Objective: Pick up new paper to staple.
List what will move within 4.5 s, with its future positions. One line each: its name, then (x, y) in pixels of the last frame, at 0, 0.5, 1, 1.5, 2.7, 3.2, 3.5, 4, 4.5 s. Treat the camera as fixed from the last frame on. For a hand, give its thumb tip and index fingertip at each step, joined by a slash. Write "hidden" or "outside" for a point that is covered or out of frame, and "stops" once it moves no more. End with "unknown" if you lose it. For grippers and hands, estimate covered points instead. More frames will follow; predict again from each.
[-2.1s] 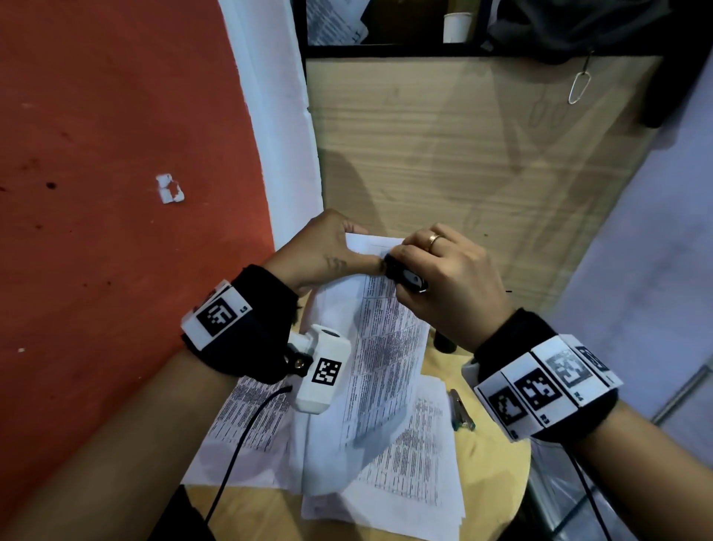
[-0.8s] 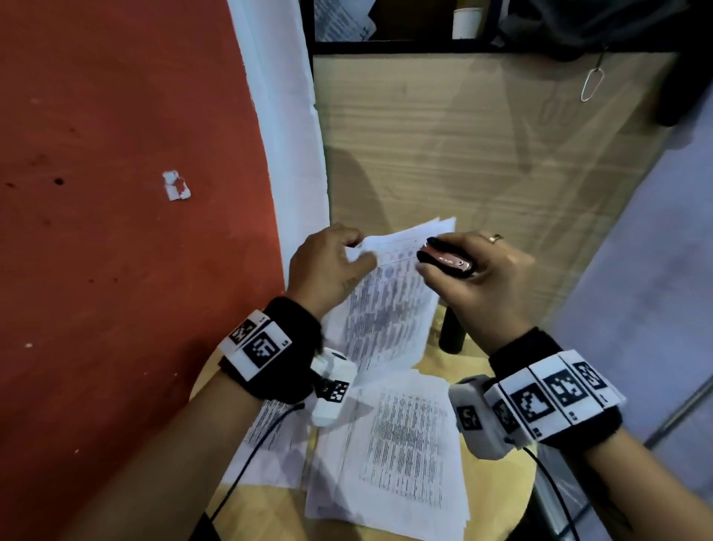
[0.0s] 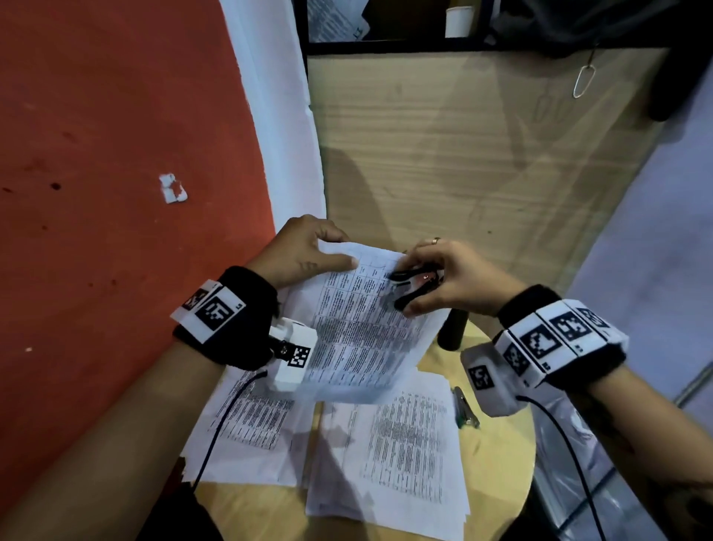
small black stapler: (417, 286) (422, 280) (411, 261) (410, 265) (407, 274) (422, 252) (409, 256) (405, 270) (419, 259)
set of printed sheets: (359, 323) (380, 333) (374, 333) (374, 339) (362, 337) (374, 329) (372, 334) (363, 353) (382, 342)
left hand: (364, 264)/(354, 257) (392, 275)/(365, 278) (406, 264)/(380, 267) (391, 268)/(382, 267) (386, 279)/(386, 268) (396, 249)/(375, 251) (405, 255)/(379, 259) (384, 275)/(387, 264) (395, 273)/(392, 262)
right hand: (399, 316)/(389, 277) (403, 306)/(398, 262) (409, 276)/(394, 239) (409, 273)/(390, 245) (403, 281)/(389, 266) (407, 266)/(402, 225) (401, 264)/(386, 234) (402, 272)/(391, 258) (401, 268)/(397, 243)

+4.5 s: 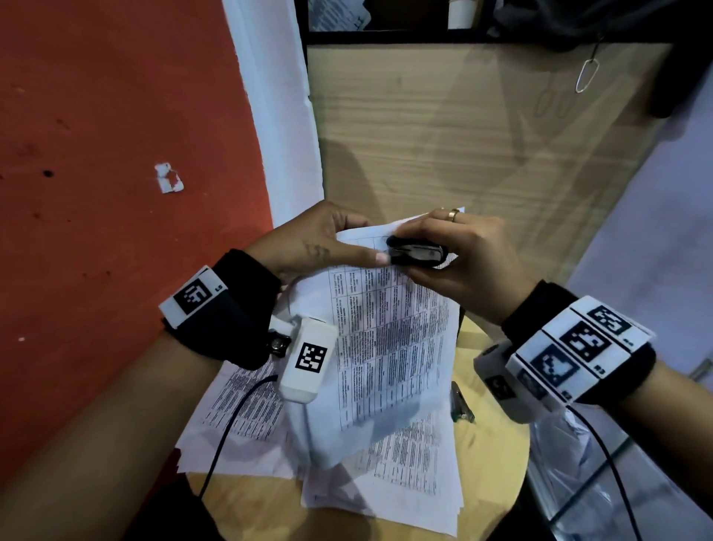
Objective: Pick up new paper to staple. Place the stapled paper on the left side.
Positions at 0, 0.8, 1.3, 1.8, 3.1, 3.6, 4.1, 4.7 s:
small black stapler: (418, 251) (454, 269) (427, 301) (427, 288) (415, 446) (415, 451) (446, 404) (454, 337)
set of printed sheets: (379, 335) (365, 318) (362, 316) (356, 295) (260, 422) stops
set of printed sheets: (390, 474) (390, 474) (390, 474) (390, 474) (390, 474) (395, 358) (402, 364) (401, 341)
left hand: (393, 265)/(390, 255) (368, 241)/(351, 250) (351, 259)/(346, 256) (322, 291)/(303, 267) (359, 391)/(345, 386) (375, 394)/(360, 392) (370, 377)/(372, 362) (356, 306)/(318, 272)
right hand: (399, 260)/(396, 235) (427, 280)/(436, 256) (443, 330)/(414, 290) (431, 310)/(417, 279) (411, 440)/(415, 450) (406, 444)/(411, 455) (435, 406)/(446, 400) (470, 355)/(455, 326)

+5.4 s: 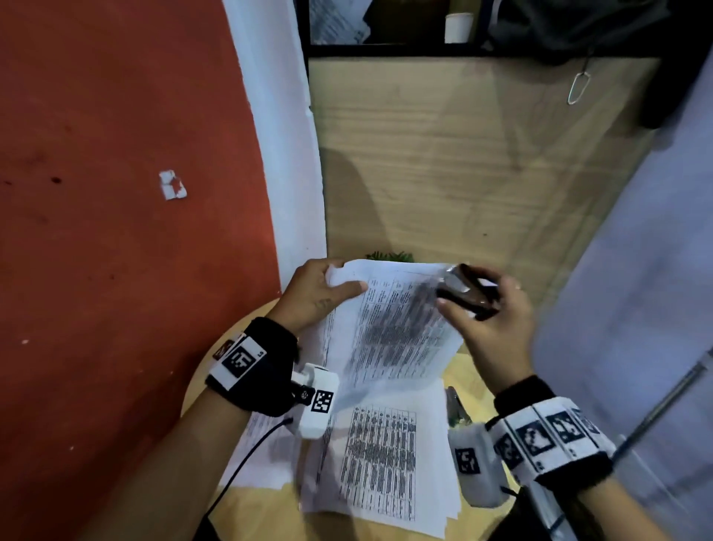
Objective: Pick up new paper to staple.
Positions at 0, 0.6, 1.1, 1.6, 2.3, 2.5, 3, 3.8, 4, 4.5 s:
small black stapler: (468, 291) (389, 290) (388, 297) (388, 293) (387, 293) (387, 296) (398, 291) (409, 302) stops
set of printed sheets: (390, 329) (393, 372) (389, 371) (355, 379) (361, 394) (355, 394) (356, 392) (359, 349) (346, 346) (349, 335)
left hand: (375, 280)/(369, 274) (382, 281)/(381, 263) (382, 284)/(378, 268) (379, 284)/(376, 263) (368, 293)/(377, 265) (366, 297)/(378, 268) (361, 295)/(373, 272) (371, 294)/(359, 285) (361, 296)/(345, 280) (351, 294)/(347, 275)
right hand: (438, 298)/(466, 268) (384, 306)/(373, 271) (384, 304)/(375, 284) (381, 303)/(370, 276) (385, 303)/(370, 277) (385, 307)/(370, 282) (385, 299)/(378, 277) (394, 329)/(387, 290) (392, 336)/(379, 300) (390, 331)/(379, 294)

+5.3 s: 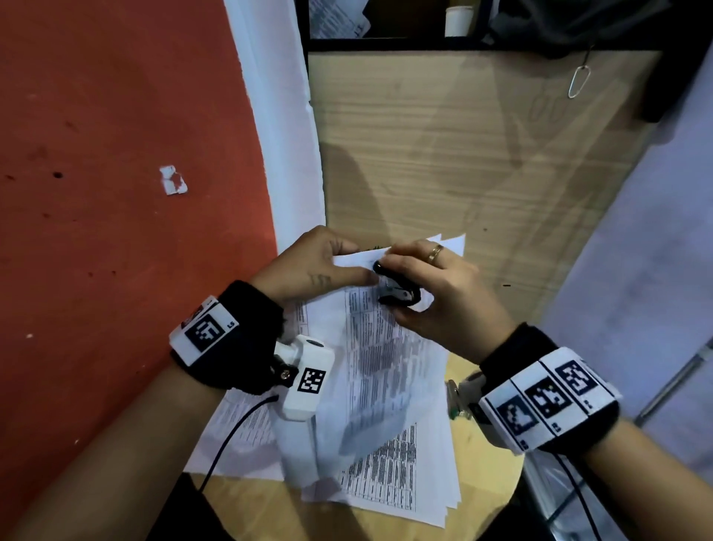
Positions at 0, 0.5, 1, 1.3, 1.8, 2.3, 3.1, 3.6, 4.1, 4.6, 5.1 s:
small black stapler: (397, 286) (391, 289) (393, 293) (387, 298) (395, 293) (386, 292) (406, 286) (436, 271) (385, 278) (432, 290) (435, 296)
set of printed sheets: (368, 357) (357, 373) (341, 378) (338, 387) (331, 391) (330, 383) (348, 377) (357, 352) (354, 363) (339, 361) (332, 321)
left hand: (383, 279)/(372, 282) (390, 286)/(376, 284) (377, 299)/(376, 291) (369, 302)/(377, 294) (376, 302)/(380, 292) (371, 295)/(372, 290) (375, 300)/(369, 291) (375, 287)/(371, 294) (374, 285)/(374, 292) (353, 284)/(352, 283) (338, 262)/(333, 262)
right hand: (392, 300)/(381, 263) (387, 299)/(373, 273) (389, 299)/(378, 280) (386, 306)/(377, 287) (386, 304)/(381, 282) (376, 296)/(366, 278) (380, 300)/(386, 262) (406, 263)/(416, 260) (357, 290)/(374, 246) (410, 296)/(428, 276) (385, 311)/(400, 287)

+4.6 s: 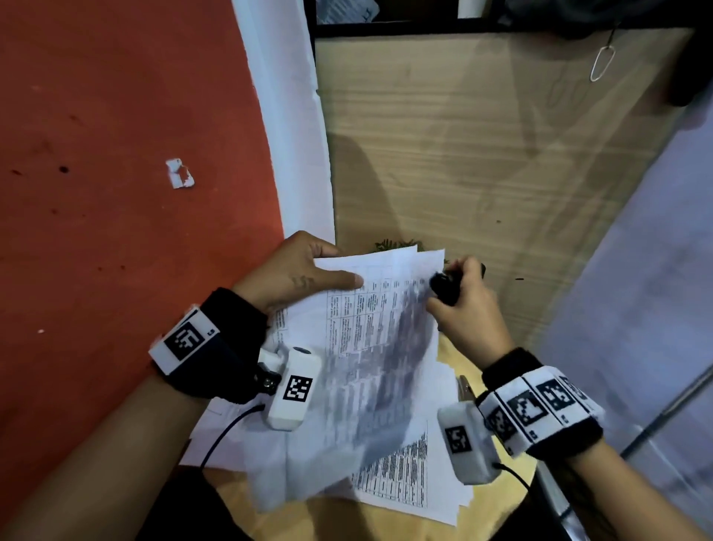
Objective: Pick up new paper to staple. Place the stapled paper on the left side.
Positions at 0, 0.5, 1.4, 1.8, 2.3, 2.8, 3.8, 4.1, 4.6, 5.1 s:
small black stapler: (447, 287) (450, 293) (439, 268) (402, 285) (420, 442) (418, 443) (426, 437) (477, 393) (489, 335) (511, 317)
set of printed sheets: (354, 368) (344, 328) (331, 300) (307, 330) (261, 402) (243, 397) stops
set of printed sheets: (401, 474) (401, 474) (401, 474) (401, 474) (401, 474) (401, 474) (395, 354) (400, 343) (407, 332) (410, 319)
left hand: (365, 281)/(363, 280) (349, 258)/(344, 258) (279, 286)/(284, 270) (267, 319)/(262, 304) (232, 374)/(221, 368) (343, 362)/(333, 352) (366, 384)/(362, 381) (368, 359)/(365, 349) (375, 325)/(371, 314) (374, 291)/(357, 282)
right hand: (423, 293)/(442, 272) (398, 309)/(413, 283) (402, 276)/(409, 261) (372, 288)/(385, 288) (396, 443)/(415, 445) (399, 450)/(415, 442) (407, 441)/(418, 439) (454, 381)/(472, 385) (461, 329)/(476, 321) (478, 306)/(500, 301)

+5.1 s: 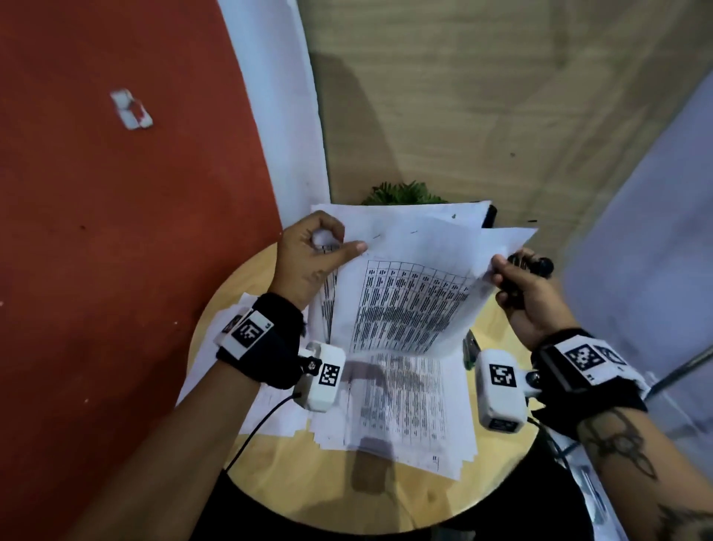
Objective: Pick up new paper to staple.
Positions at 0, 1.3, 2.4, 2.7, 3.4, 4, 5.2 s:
small black stapler: (529, 270) (401, 209) (392, 215) (389, 227) (391, 224) (416, 199) (379, 214)
set of printed sheets: (407, 284) (416, 313) (379, 347) (372, 350) (377, 347) (387, 304) (405, 313)
left hand: (365, 246)/(344, 237) (387, 200)/(382, 197) (371, 218)/(360, 217) (373, 217)/(368, 225) (363, 218)/(366, 205) (365, 200)/(348, 210) (363, 204)/(353, 222)
right hand: (490, 258)/(517, 251) (396, 234)/(385, 189) (393, 234)/(390, 210) (386, 238)/(388, 226) (372, 242)/(374, 206) (370, 205)/(413, 193) (364, 227)/(374, 173)

